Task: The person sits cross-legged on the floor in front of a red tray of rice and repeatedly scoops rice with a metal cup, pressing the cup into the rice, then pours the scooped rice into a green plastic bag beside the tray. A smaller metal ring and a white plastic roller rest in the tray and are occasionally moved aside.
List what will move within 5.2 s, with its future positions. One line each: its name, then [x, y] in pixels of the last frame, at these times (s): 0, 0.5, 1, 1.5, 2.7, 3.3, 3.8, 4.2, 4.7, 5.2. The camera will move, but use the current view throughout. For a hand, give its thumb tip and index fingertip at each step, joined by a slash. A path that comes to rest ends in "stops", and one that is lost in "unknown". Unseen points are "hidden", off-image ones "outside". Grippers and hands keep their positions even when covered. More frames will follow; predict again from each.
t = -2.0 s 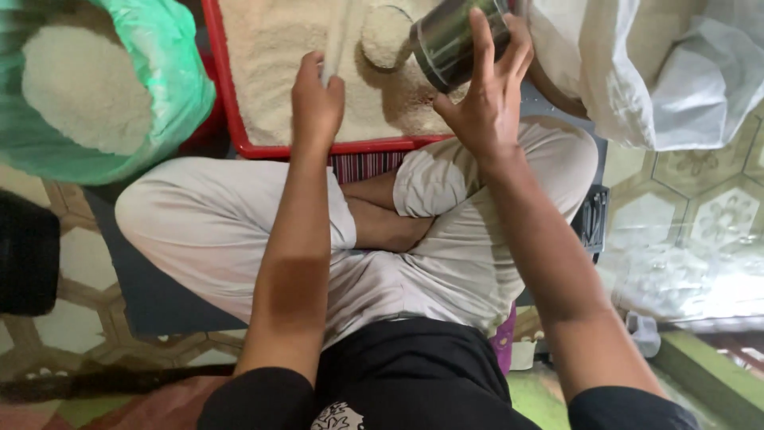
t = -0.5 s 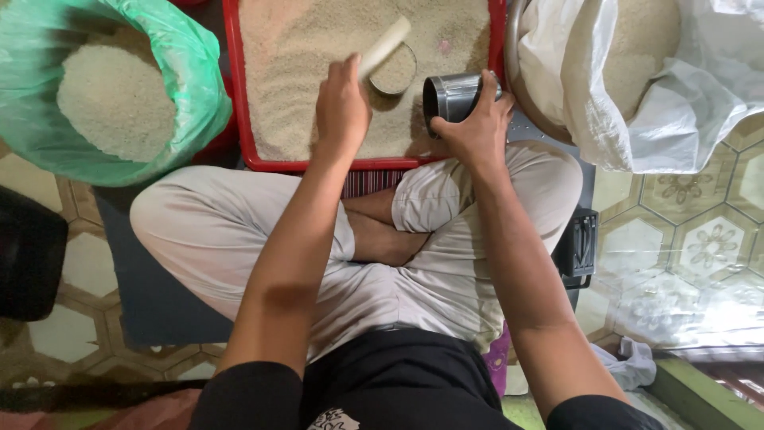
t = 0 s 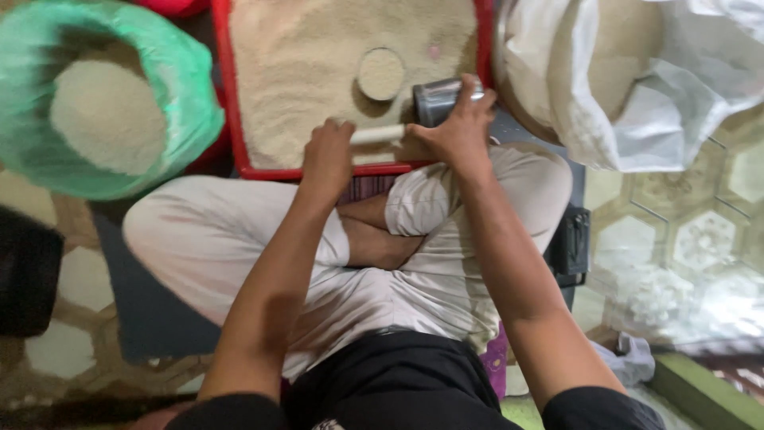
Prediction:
large dark metal cup: [444, 102] [421, 111] [432, 117] [435, 108] [435, 100] [430, 97] [386, 102] [421, 54] [361, 90] [417, 62]
smaller shiny metal cup: [381, 75] [381, 75] [371, 99] [312, 64] [82, 96] [86, 86] [306, 110] [304, 114] [304, 104] [283, 112]
white plastic roller: [374, 135] [356, 157] stops
left hand: [340, 150]/[350, 132] [373, 133]/[342, 78] [380, 115]/[356, 73] [315, 76]/[248, 30] [35, 115]/[59, 81] [54, 104]/[24, 63] [299, 89]/[269, 96] [338, 124]/[275, 90] [330, 111]/[286, 98] [317, 119]/[253, 104]
right hand: [414, 130]/[466, 74] [401, 142]/[446, 88] [408, 149]/[453, 93] [418, 135]/[457, 82] [415, 126]/[454, 71] [407, 122]/[454, 68] [356, 128]/[404, 77] [399, 84]/[445, 26] [352, 123]/[379, 60] [403, 89]/[448, 34]

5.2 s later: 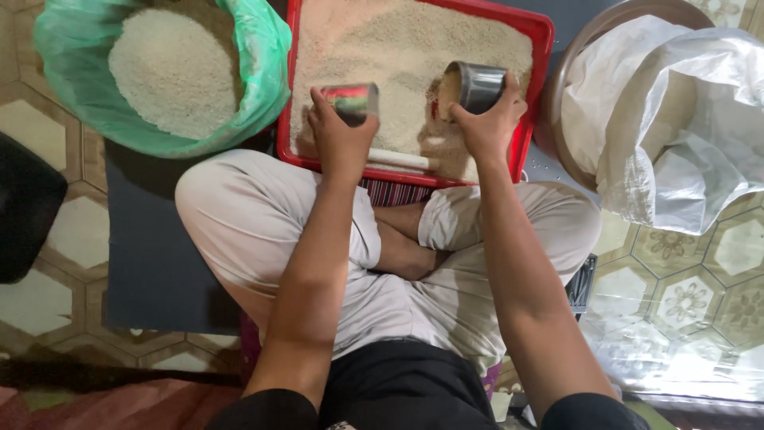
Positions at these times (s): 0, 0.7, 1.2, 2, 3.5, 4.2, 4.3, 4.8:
large dark metal cup: [475, 88] [438, 94] [502, 54] [474, 50] [481, 140] [437, 142] stops
smaller shiny metal cup: [351, 103] [387, 87] [433, 86] [429, 75] stops
left hand: [371, 117]/[311, 88] [416, 105]/[352, 69] [427, 124]/[437, 111] [425, 124]/[432, 101] [393, 154]/[398, 149] [416, 138]/[409, 144] stops
right hand: [455, 109]/[511, 71] [452, 111]/[464, 89] [504, 86]/[553, 40] [453, 92]/[498, 21] [455, 154]/[503, 121] [510, 115]/[526, 127] [513, 118]/[535, 127] [463, 140]/[467, 128]

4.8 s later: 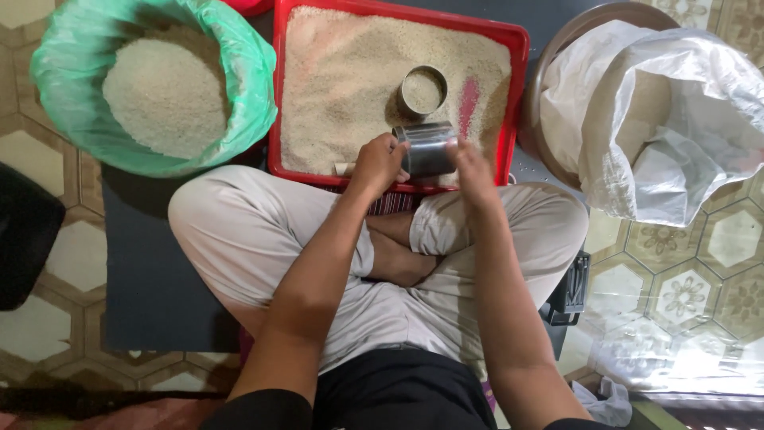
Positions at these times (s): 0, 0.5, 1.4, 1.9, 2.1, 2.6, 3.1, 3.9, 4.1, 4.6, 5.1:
left hand: [406, 146]/[402, 151] [405, 145]/[401, 147] [393, 142]/[385, 143] [398, 147]/[390, 148] [398, 147]/[391, 148] [398, 150]/[391, 152] [402, 148]/[394, 147] [408, 155]/[399, 156] stops
right hand: [453, 148]/[457, 136] [454, 151]/[447, 152] [467, 128]/[487, 124] [462, 133]/[512, 123] [455, 127]/[449, 135] [449, 128]/[438, 139] [451, 145]/[466, 141] [454, 128]/[457, 133] [447, 145]/[436, 136] [490, 114]/[503, 130] [469, 115]/[474, 123]

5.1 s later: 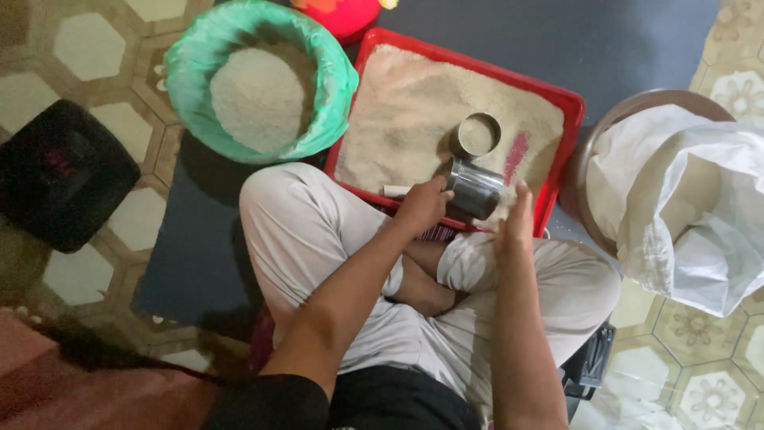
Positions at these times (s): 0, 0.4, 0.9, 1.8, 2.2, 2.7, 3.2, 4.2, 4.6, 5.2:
large dark metal cup: [474, 190] [474, 190] [479, 182] [486, 186] [480, 191] [463, 182] [524, 182] [546, 179] [525, 192] [529, 188]
white plastic roller: [396, 191] [396, 191] [396, 191] [437, 202] [428, 174] [431, 154] [428, 151] [450, 134] [492, 124] [477, 140]
left hand: [449, 196]/[444, 195] [449, 196]/[443, 199] [424, 195]/[425, 189] [420, 192]/[422, 193] [407, 186]/[411, 180] [430, 175]/[421, 165] [437, 162]/[435, 153] [444, 156]/[441, 136] [465, 131]/[478, 115] [452, 153]/[466, 137]
right hand: [523, 175]/[524, 183] [523, 195]/[560, 199] [447, 186]/[509, 171] [463, 200]/[514, 177] [454, 198]/[502, 184] [431, 191]/[490, 174] [497, 189]/[561, 188] [515, 203]/[582, 169] [507, 207]/[563, 186] [508, 195]/[562, 179]

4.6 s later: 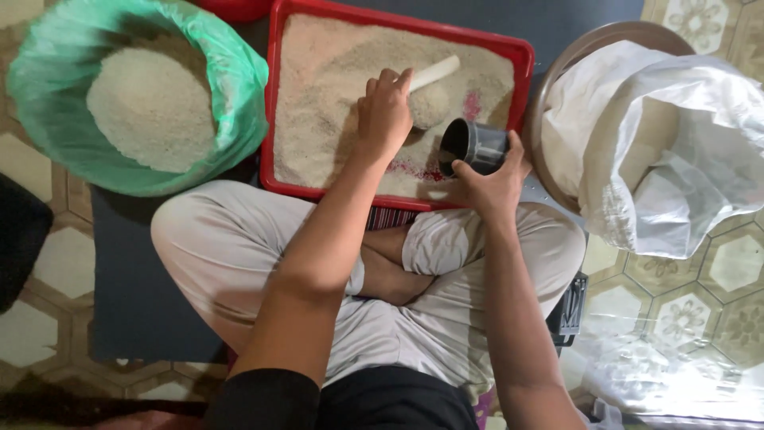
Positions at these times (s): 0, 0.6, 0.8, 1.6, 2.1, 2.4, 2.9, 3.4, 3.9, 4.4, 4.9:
large dark metal cup: [475, 147] [479, 142] [475, 142] [473, 142] [473, 140] [472, 140] [460, 143] stops
smaller shiny metal cup: [427, 105] [427, 105] [427, 105] [427, 105] [427, 105] [425, 102] [381, 90] [168, 63] [137, 75] [137, 75] [199, 81]
white plastic roller: [430, 75] [421, 101] [436, 66] [400, 179] [396, 174] stops
left hand: [400, 90]/[411, 69] [387, 120]/[399, 99] [405, 92]/[411, 66] [371, 191]/[383, 171] [410, 159]/[389, 121] [439, 130]/[413, 72] [410, 118]/[356, 55] [152, 74]/[54, 41] [83, 91]/[70, 49] [106, 85]/[25, 64] [177, 101]/[113, 52]
right hand: [459, 168]/[514, 133] [458, 155]/[513, 125] [454, 155]/[508, 123] [453, 153]/[506, 123] [443, 158]/[499, 123] [443, 157]/[499, 123] [435, 158]/[492, 124] [437, 158]/[496, 122] [440, 157]/[496, 120] [437, 156]/[494, 121] [434, 151]/[493, 121]

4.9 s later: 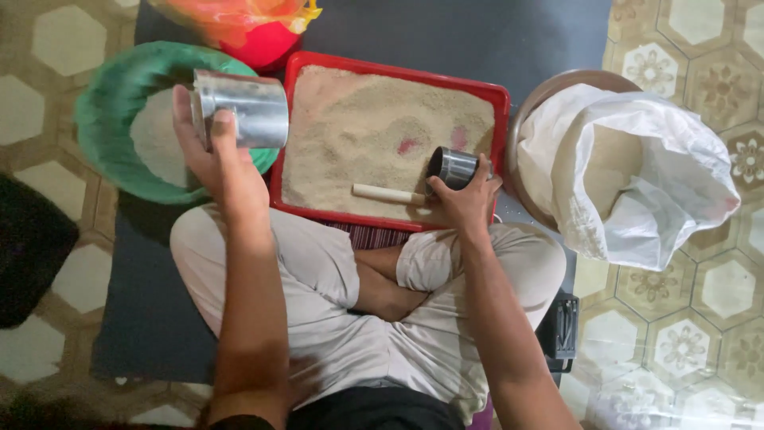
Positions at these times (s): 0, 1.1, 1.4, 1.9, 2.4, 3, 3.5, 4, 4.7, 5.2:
large dark metal cup: [454, 168] [425, 137] [402, 145] [443, 144] [410, 150] [406, 160] [474, 147] [471, 124] [439, 121] [470, 168]
smaller shiny metal cup: [241, 111] [355, 167] [361, 159] [352, 160] [346, 168] [362, 153] [404, 143] [415, 148] stops
left hand: [227, 122]/[183, 89] [367, 185]/[322, 153] [373, 166]/[332, 155] [363, 158]/[317, 154] [363, 179]/[310, 150] [378, 155]/[327, 144] [415, 165]/[419, 160] [412, 191]/[422, 172] [350, 150]/[319, 131] [392, 167]/[375, 144]
right hand: [430, 179]/[482, 153] [398, 161]/[441, 122] [384, 174]/[416, 124] [424, 160]/[468, 126] [390, 178]/[422, 130] [399, 168]/[435, 144] [468, 160]/[517, 139] [447, 153]/[496, 99] [432, 166]/[444, 108] [447, 195]/[485, 148]

